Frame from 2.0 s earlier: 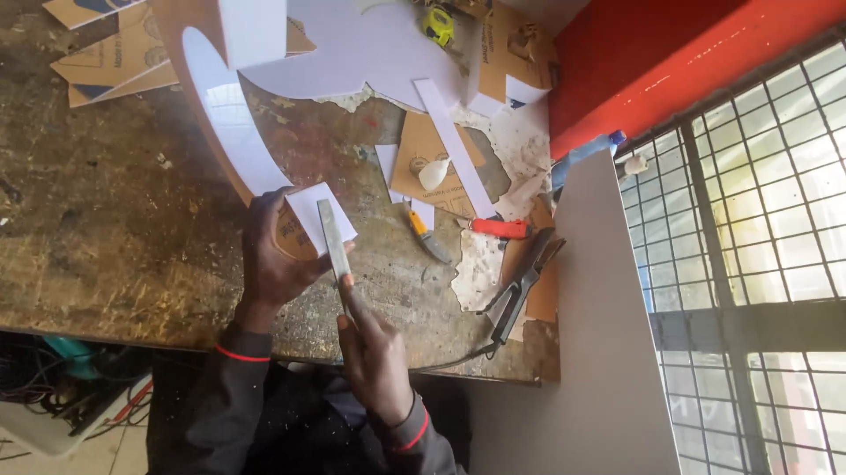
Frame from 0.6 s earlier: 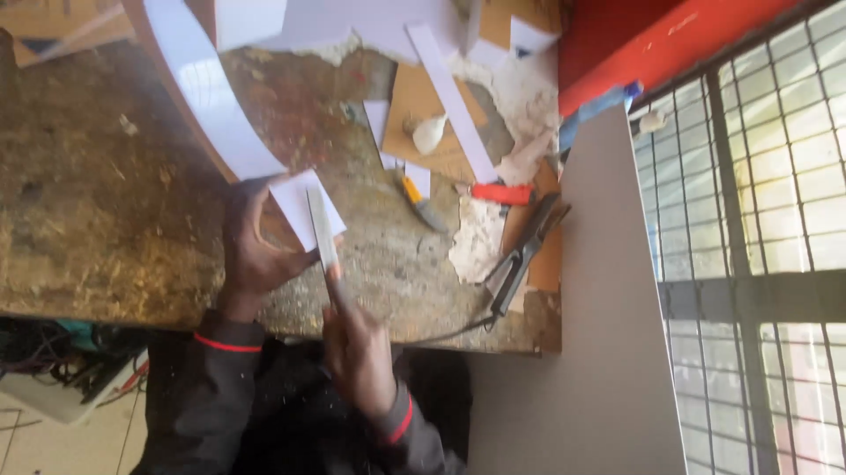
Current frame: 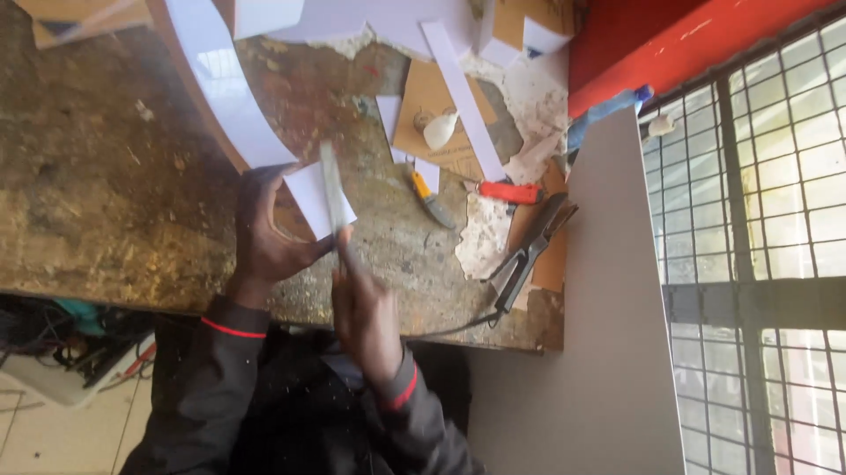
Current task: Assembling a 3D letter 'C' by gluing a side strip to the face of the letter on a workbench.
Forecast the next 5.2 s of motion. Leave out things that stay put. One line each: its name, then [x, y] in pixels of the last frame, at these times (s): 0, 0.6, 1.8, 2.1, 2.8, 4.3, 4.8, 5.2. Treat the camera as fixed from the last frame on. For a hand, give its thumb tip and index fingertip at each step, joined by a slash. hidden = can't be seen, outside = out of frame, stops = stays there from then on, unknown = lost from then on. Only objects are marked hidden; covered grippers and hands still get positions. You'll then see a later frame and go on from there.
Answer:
white and brown 3D letter C: [227, 86] [242, 114] [227, 84] [234, 106] [243, 124] [220, 94] [215, 74] [219, 80]
flat metal file: [336, 198] [335, 205] [397, 206] [398, 233] [372, 240] [326, 208] [337, 233] [321, 232]
left hand: [346, 234]/[297, 164] [349, 239]/[304, 179] [340, 255]/[292, 170] [329, 259]/[285, 181] [336, 267]/[302, 194] [345, 235]/[294, 158] [340, 236]/[306, 164] [338, 228]/[286, 162]
right hand: [342, 280]/[345, 234] [337, 285]/[340, 243] [387, 263]/[400, 221] [397, 272]/[409, 244] [371, 303]/[392, 258] [333, 284]/[336, 247] [342, 303]/[343, 270] [329, 307]/[330, 267]

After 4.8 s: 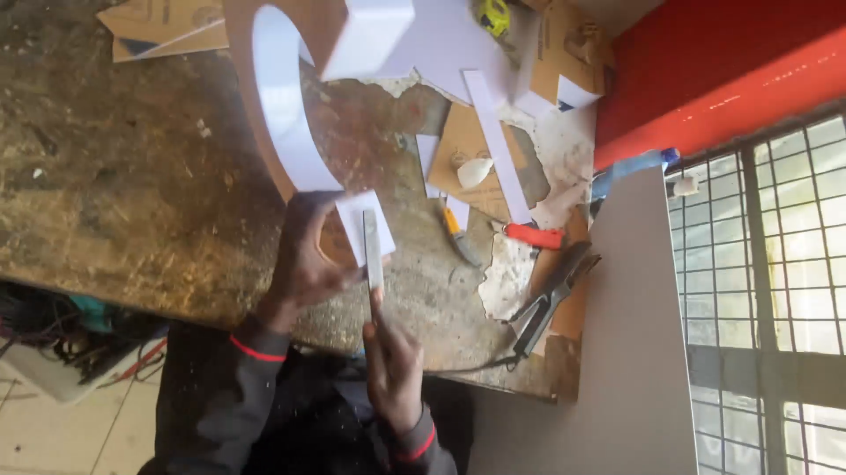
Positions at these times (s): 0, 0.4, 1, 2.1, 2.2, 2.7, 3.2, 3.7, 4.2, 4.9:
white and brown 3D letter C: [280, 106] [284, 112] [282, 126] [293, 128] [293, 139] [301, 149] [306, 161] [305, 158] [310, 152] [293, 140]
flat metal file: [373, 261] [360, 260] [359, 232] [406, 234] [411, 254] [387, 283] [368, 282] [378, 278] [443, 232] [425, 241]
left hand: [377, 265]/[353, 194] [377, 258]/[334, 191] [376, 265]/[338, 207] [370, 274]/[339, 206] [372, 278]/[339, 210] [365, 298]/[334, 215] [364, 295]/[337, 211] [366, 294]/[331, 211] [370, 270]/[334, 205] [357, 282]/[323, 202]
right hand: [371, 332]/[375, 299] [360, 335]/[364, 295] [362, 301]/[356, 265] [399, 296]/[416, 252] [405, 315]/[426, 275] [394, 334]/[385, 298] [371, 343]/[394, 297] [380, 327]/[390, 298] [472, 280]/[462, 246] [443, 307]/[439, 278]

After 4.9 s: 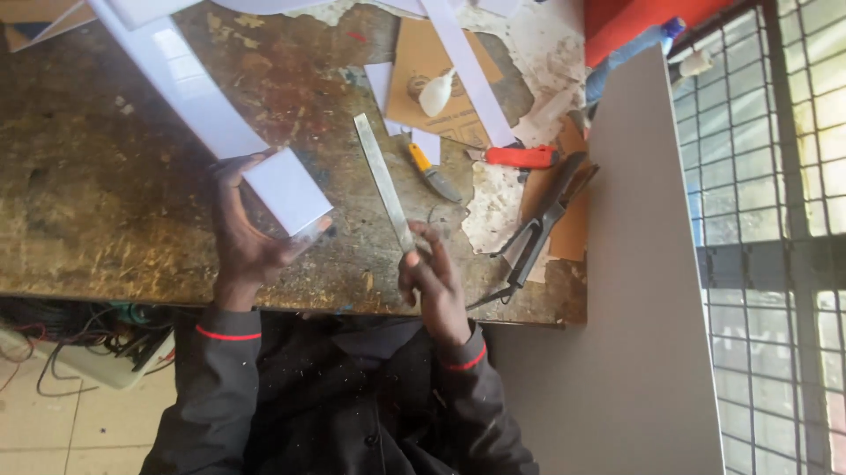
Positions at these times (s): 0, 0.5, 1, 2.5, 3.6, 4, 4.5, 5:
white and brown 3D letter C: [198, 95] [190, 94] [197, 95] [196, 94] [171, 68] [169, 62] [159, 58] [169, 53]
flat metal file: [387, 187] [303, 219] [322, 171] [290, 159] [305, 177] [310, 160] [291, 170] [299, 196]
left hand: [313, 242]/[255, 161] [315, 245]/[271, 151] [342, 229]/[290, 157] [327, 211]/[264, 144] [334, 215]/[277, 153] [327, 204]/[279, 150] [323, 212]/[271, 143] [320, 218]/[274, 149]
right hand: [415, 255]/[411, 225] [336, 290]/[331, 253] [337, 253]/[336, 213] [318, 248]/[308, 211] [334, 258]/[327, 218] [327, 244]/[325, 201] [315, 251]/[308, 227] [325, 278]/[318, 242]

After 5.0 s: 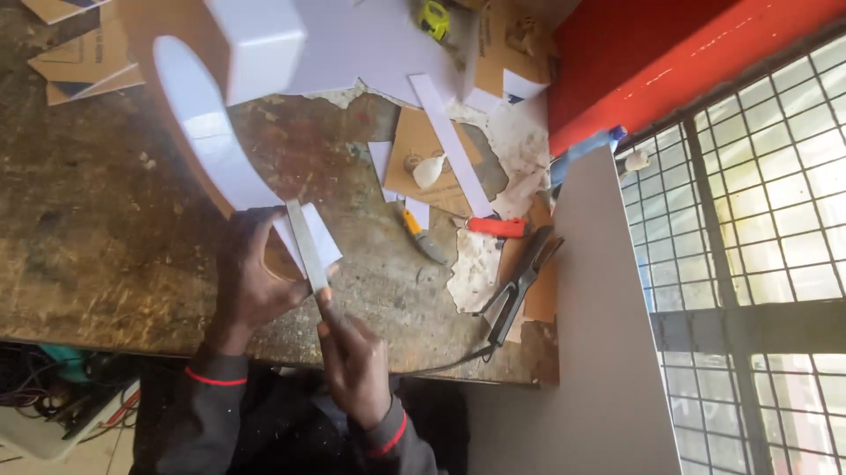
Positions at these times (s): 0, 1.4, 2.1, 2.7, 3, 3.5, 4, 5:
white and brown 3D letter C: [211, 125] [225, 150] [243, 191] [242, 193] [239, 187] stops
flat metal file: [309, 253] [374, 257] [357, 267] [354, 267] [353, 264] [361, 264] stops
left hand: [322, 274]/[290, 210] [314, 300]/[279, 221] [313, 311]/[286, 236] [316, 314]/[290, 237] [316, 303]/[288, 232] [314, 304]/[275, 225] [323, 301]/[284, 230] [332, 297]/[285, 237]
right hand: [326, 331]/[323, 297] [376, 306]/[383, 277] [364, 311]/[370, 283] [360, 315]/[367, 286] [359, 308]/[366, 281] [362, 309]/[373, 278] [360, 308]/[376, 278] [361, 313]/[370, 292]

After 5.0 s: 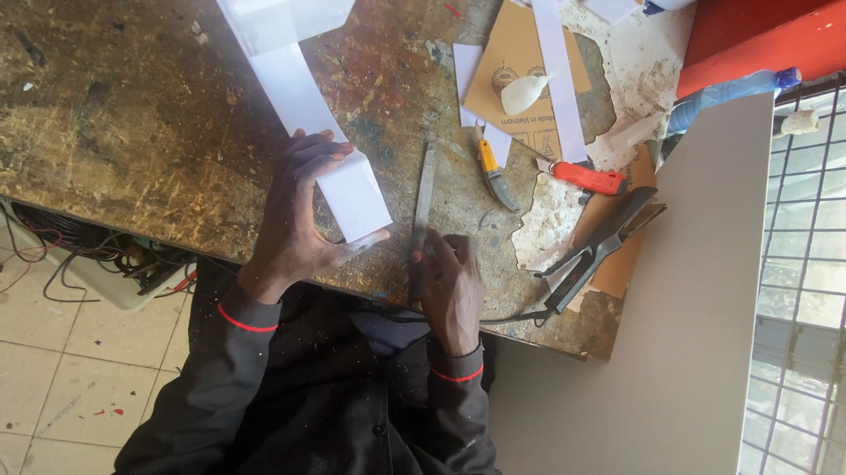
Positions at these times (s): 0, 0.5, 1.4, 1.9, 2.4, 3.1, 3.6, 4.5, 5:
white and brown 3D letter C: [293, 90] [303, 93] [307, 101] [305, 99] [301, 98] [300, 94] [296, 89] [293, 81] [290, 76]
left hand: [389, 234]/[346, 158] [391, 236]/[349, 164] [389, 249]/[338, 173] [385, 250]/[334, 173] [381, 251]/[330, 181] [375, 249]/[334, 181] [371, 248]/[337, 180] [373, 250]/[331, 179] [376, 254]/[328, 177]
right hand: [415, 252]/[427, 230] [399, 257]/[405, 229] [374, 308]/[364, 281] [374, 297]/[358, 269] [376, 295]/[360, 270] [388, 300]/[362, 271] [400, 283]/[365, 262] [394, 275]/[368, 252] [392, 275]/[372, 249]

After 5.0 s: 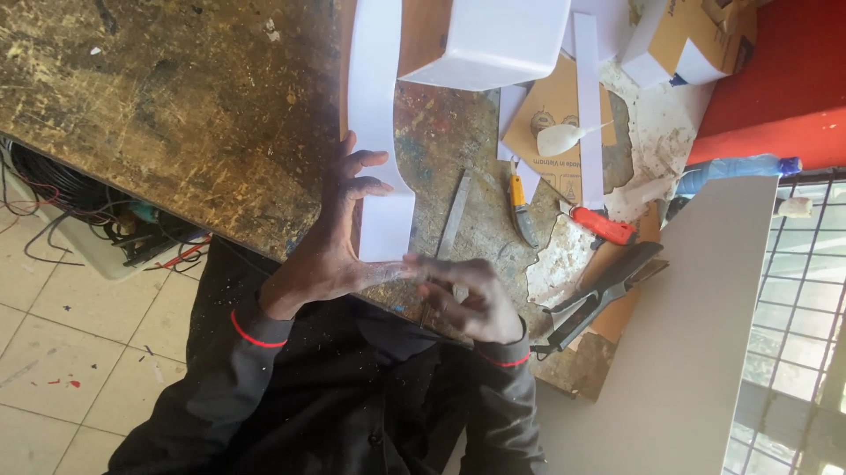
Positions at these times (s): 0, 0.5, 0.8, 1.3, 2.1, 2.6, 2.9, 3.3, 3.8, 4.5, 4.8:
left hand: [415, 270]/[388, 192] [412, 278]/[387, 194] [412, 272]/[385, 190] [409, 264]/[385, 189] [410, 255]/[385, 191] [414, 262]/[386, 187] [415, 265]/[386, 184] [415, 263]/[386, 184] [421, 241]/[360, 169] [407, 235]/[357, 159] [406, 236]/[361, 168]
right hand: [421, 291]/[410, 264] [421, 298]/[412, 278] [414, 290]/[405, 272] [393, 292]/[385, 264] [399, 287]/[401, 256] [409, 284]/[408, 257] [408, 287]/[411, 258] [407, 290]/[410, 259] [403, 293]/[407, 256] [398, 286]/[405, 244] [427, 272]/[433, 237]

